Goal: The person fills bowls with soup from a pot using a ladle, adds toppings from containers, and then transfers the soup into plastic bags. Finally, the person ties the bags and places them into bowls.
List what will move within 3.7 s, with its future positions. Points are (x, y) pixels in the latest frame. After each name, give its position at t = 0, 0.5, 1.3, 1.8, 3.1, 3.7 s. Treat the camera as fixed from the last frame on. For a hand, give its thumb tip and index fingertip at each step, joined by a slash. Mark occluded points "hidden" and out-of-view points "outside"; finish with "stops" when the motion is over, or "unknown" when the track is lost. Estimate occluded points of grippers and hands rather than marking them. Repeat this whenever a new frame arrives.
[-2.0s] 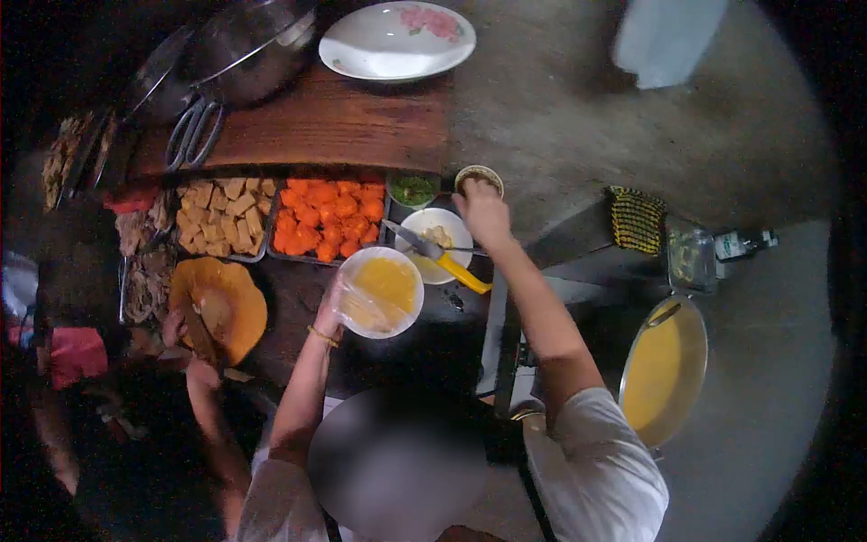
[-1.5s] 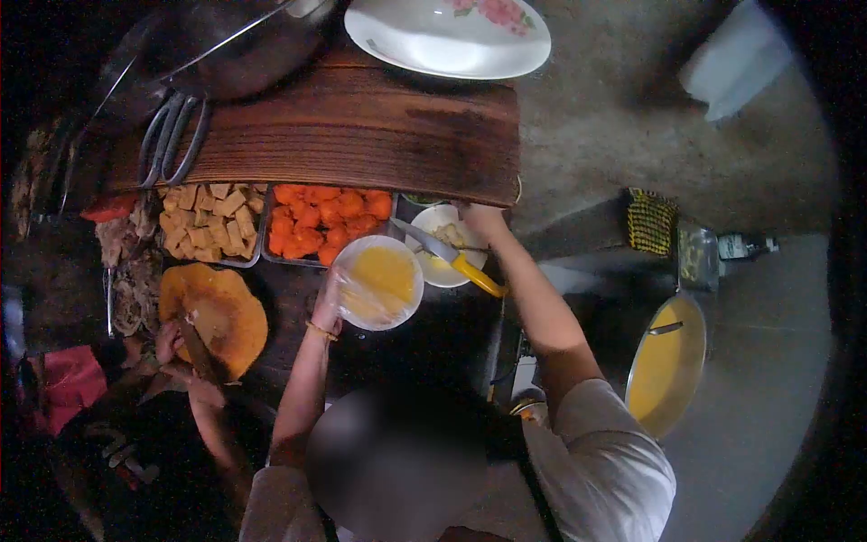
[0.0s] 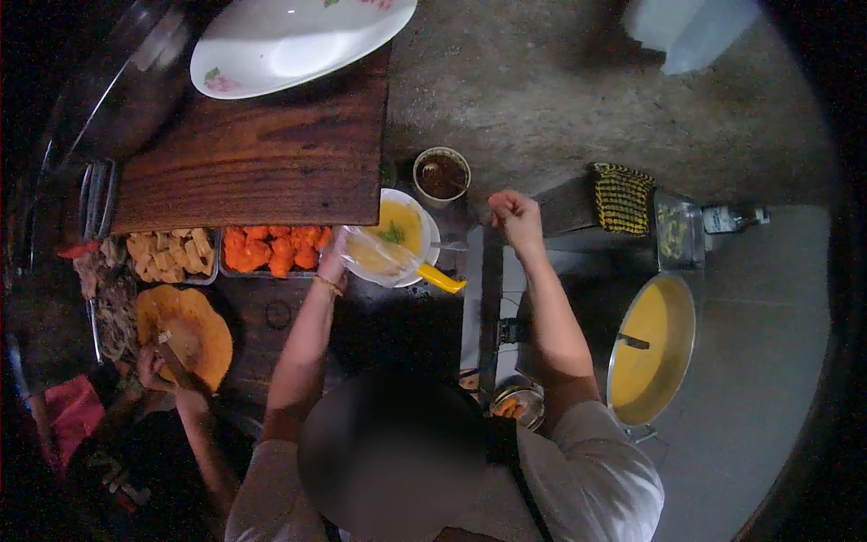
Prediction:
white bowl with orange pattern: (385, 237) (397, 247) (406, 365) (389, 351) (388, 337) (388, 337)
clear plastic bag: (382, 240) (390, 254) (400, 373) (388, 358) (379, 372) (383, 341)
left hand: (343, 219)/(352, 213) (362, 218)/(374, 212) (386, 333)/(403, 336) (392, 355)/(358, 328) (404, 370)/(405, 346) (399, 360)/(400, 357)
right hand: (493, 199)/(490, 200) (473, 182)/(477, 179) (415, 349)/(419, 348) (397, 298)/(403, 312) (391, 366)/(382, 360) (391, 323)/(402, 322)

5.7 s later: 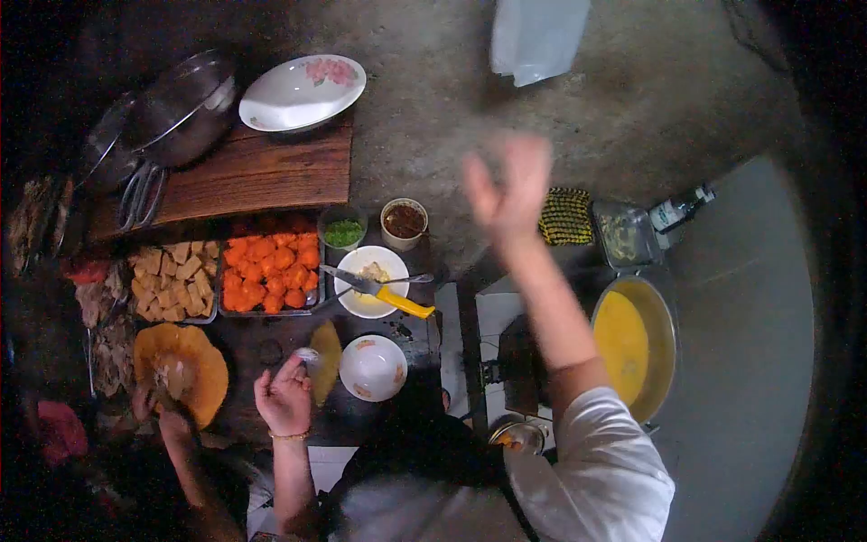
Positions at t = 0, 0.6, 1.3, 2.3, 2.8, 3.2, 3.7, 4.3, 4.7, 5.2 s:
white bowl with orange pattern: (373, 367) (373, 367) (373, 367) (373, 367) (373, 367) (372, 366) (477, 307) (410, 325) (377, 335) (412, 341)
clear plastic bag: hidden hidden (376, 397) (364, 351) (366, 367) (325, 343) (390, 354) (414, 314) (380, 328) (423, 336)
left hand: (265, 369)/(297, 354) (281, 353)/(269, 344) (369, 337)/(369, 331) (359, 341)/(366, 342) (345, 367)/(341, 366) (302, 370)/(303, 335) (395, 360)/(387, 308) (426, 382)/(420, 365) (366, 349)/(360, 342) (418, 334)/(403, 318)
right hand: (468, 157)/(491, 145) (537, 42)/(549, 40) (383, 390)/(370, 367) (371, 334)/(380, 332) (372, 343)/(386, 334) (391, 348)/(402, 336) (505, 331)/(518, 311) (434, 345)/(437, 335) (417, 340)/(427, 330) (423, 341)/(430, 324)

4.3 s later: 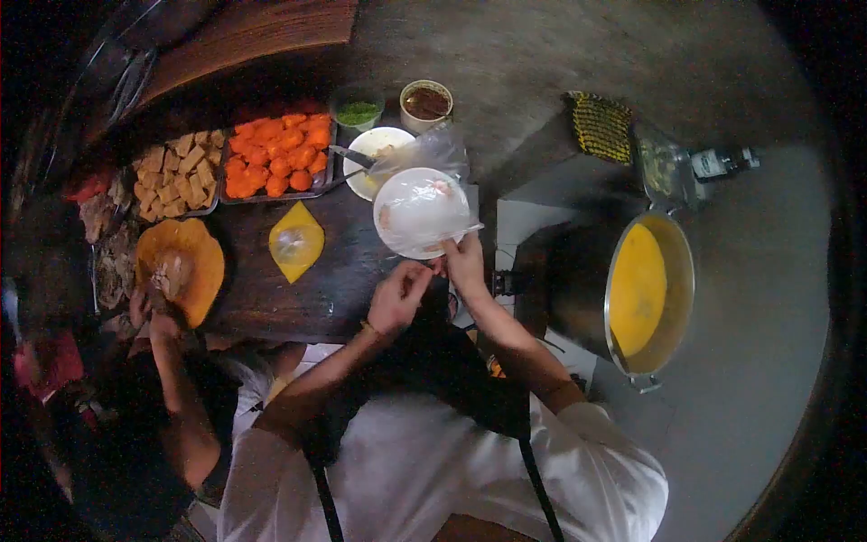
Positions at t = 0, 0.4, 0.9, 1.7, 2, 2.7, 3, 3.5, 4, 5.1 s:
white bowl with orange pattern: (421, 213) (382, 218) (420, 228) (437, 200) (457, 202) (525, 208) (566, 216) (608, 209) (623, 217) (646, 272)
clear plastic bag: (425, 196) (384, 207) (431, 218) (455, 213) (478, 218) (544, 222) (581, 225) (615, 215) (627, 222) (651, 274)
long-handled ladle: hidden hidden hidden (638, 312) (667, 308) (685, 348) (693, 379) (715, 372) (702, 360) (700, 401)
left hand: (429, 274)/(425, 254) (367, 231)/(362, 224) (426, 217)/(412, 199) (462, 190)/(459, 183) (489, 196)/(483, 189) (558, 204)/(547, 199) (598, 199)/(588, 199) (633, 184)/(624, 189) (646, 202)/(634, 202) (663, 256)/(641, 255)
right hand: (445, 235)/(449, 226) (424, 223)/(436, 213) (429, 222)/(440, 203) (646, 318)/(646, 325) (696, 319)/(687, 322) (719, 390)/(710, 391) (724, 393)/(719, 394) (733, 394)/(726, 401) (724, 399)/(707, 405) (704, 536)/(693, 527)

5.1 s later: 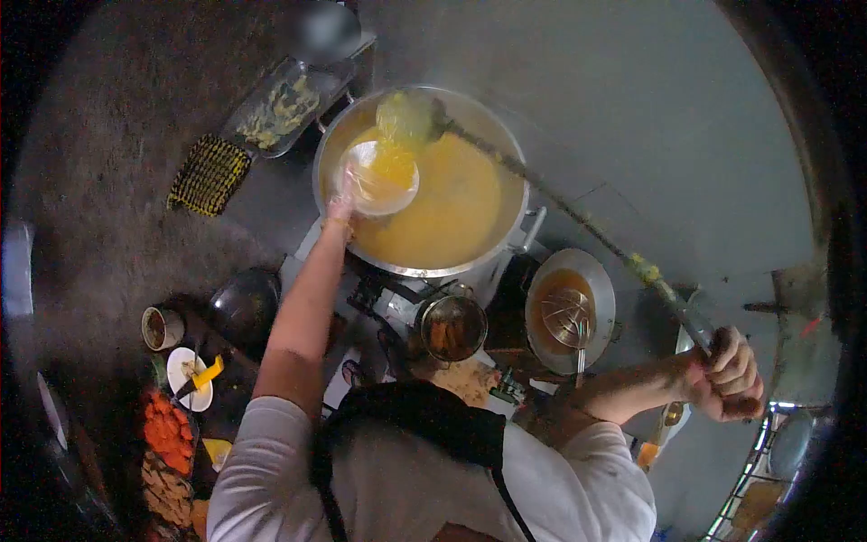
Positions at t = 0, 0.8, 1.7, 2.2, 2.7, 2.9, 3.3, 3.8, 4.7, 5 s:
white bowl with orange pattern: (378, 178) (331, 191) (339, 171) (350, 183) (359, 181) (319, 210) (208, 406) (213, 436) (173, 418) (180, 417)
clear plastic bag: (373, 180) (325, 194) (331, 176) (345, 187) (350, 186) (310, 219) (209, 410) (214, 439) (175, 421) (181, 421)
long-handled ladle: (562, 210) (547, 188) (509, 201) (547, 175) (532, 157) (449, 195) (301, 213) (263, 260) hidden hidden
small topping spoon: hidden hidden hidden hidden hidden hidden hidden (157, 333) (141, 402) hidden
left hand: (346, 164)/(351, 179) (299, 174)/(306, 178) (295, 157)/(304, 159) (313, 170)/(323, 176) (310, 178)/(337, 177) (263, 216)/(288, 207) (181, 420)/(189, 404) (194, 461)/(198, 450) (160, 437)/(169, 429) (167, 437)/(177, 430)
right hand: (760, 407)/(731, 394) (737, 254)/(708, 280) (633, 192)/(611, 221) (766, 286)/(734, 308) (759, 268)/(729, 290) (567, 194)/(562, 220) (276, 188)/(291, 187) (158, 330)/(160, 319) (143, 388)/(142, 387) (149, 373)/(147, 370)

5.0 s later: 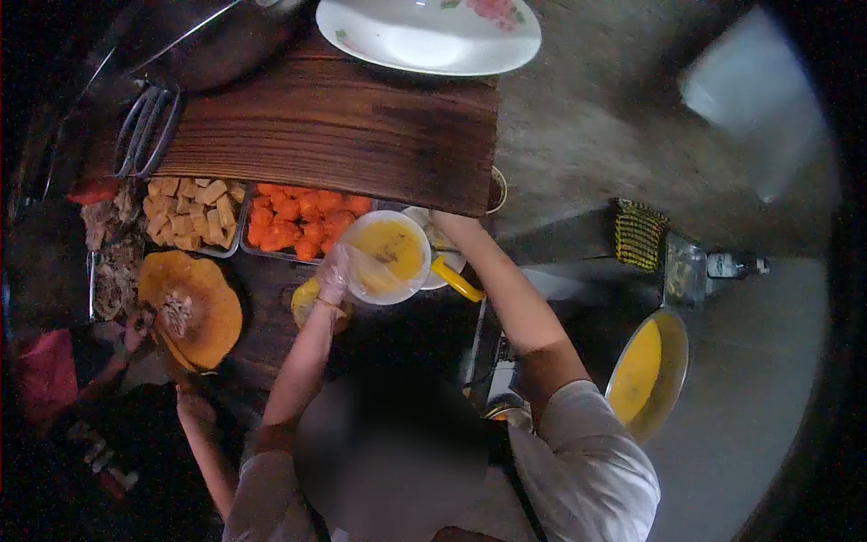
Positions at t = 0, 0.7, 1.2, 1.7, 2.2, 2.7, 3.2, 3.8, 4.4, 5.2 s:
white bowl with orange pattern: (385, 256) (364, 238) (387, 272) (419, 359) (402, 344) stops
clear plastic bag: (379, 259) (360, 241) (382, 271) (414, 358) (410, 344) (401, 372) (397, 370) (417, 350) (391, 355) (401, 370)
left hand: (342, 240)/(347, 243) (318, 225)/(326, 223) (353, 234)/(360, 234) (403, 326)/(412, 326) (385, 333)/(362, 321) (404, 375)/(407, 361) (405, 367)/(397, 342) (406, 363)/(408, 351) (398, 367)/(399, 361) (393, 369)/(401, 361)
right hand: (433, 196)/(434, 191) (461, 210)/(457, 207) (402, 191)/(402, 183) (419, 326)/(421, 324) (409, 308)/(416, 322) (425, 358)/(422, 338) (395, 376)/(382, 372) (429, 337)/(424, 332) (370, 339)/(384, 332) (410, 370)/(403, 360)

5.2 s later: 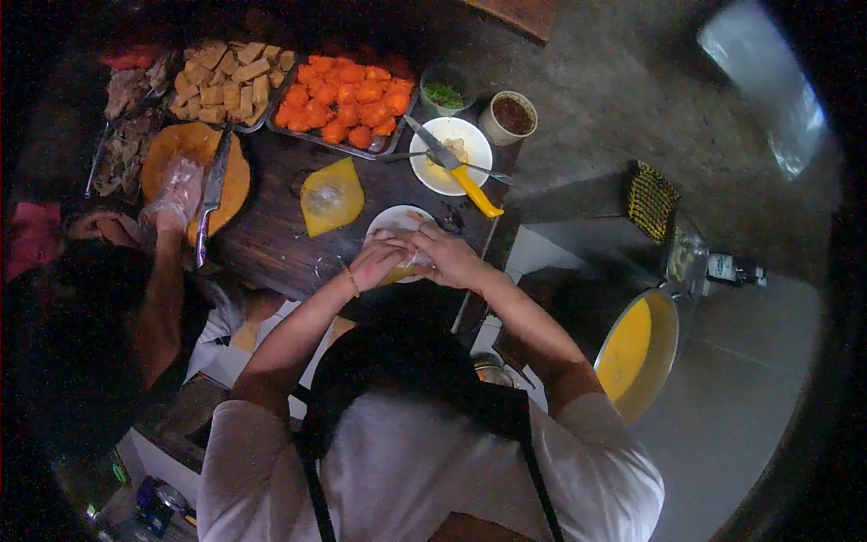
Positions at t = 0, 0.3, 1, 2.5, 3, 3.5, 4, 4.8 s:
clear plastic bag: (406, 259) (396, 256) (399, 250) (281, 190) stops
clear plastic bag: hidden hidden hidden (488, 253) (424, 261) (417, 249) (422, 229) (418, 206)
left hand: (399, 256)/(407, 253) (394, 246)/(406, 242) (398, 239)/(398, 231) (480, 239)/(474, 207) (403, 212)/(403, 213) (414, 216)/(409, 224) (408, 214)/(402, 218) (379, 225)/(400, 174)
right hand: (418, 258)/(413, 242) (412, 255)/(419, 245) (409, 254)/(417, 247) (422, 303)/(428, 303) (467, 206)/(470, 178) (422, 231)/(426, 229) (416, 225)/(413, 225) (442, 257)/(445, 251)

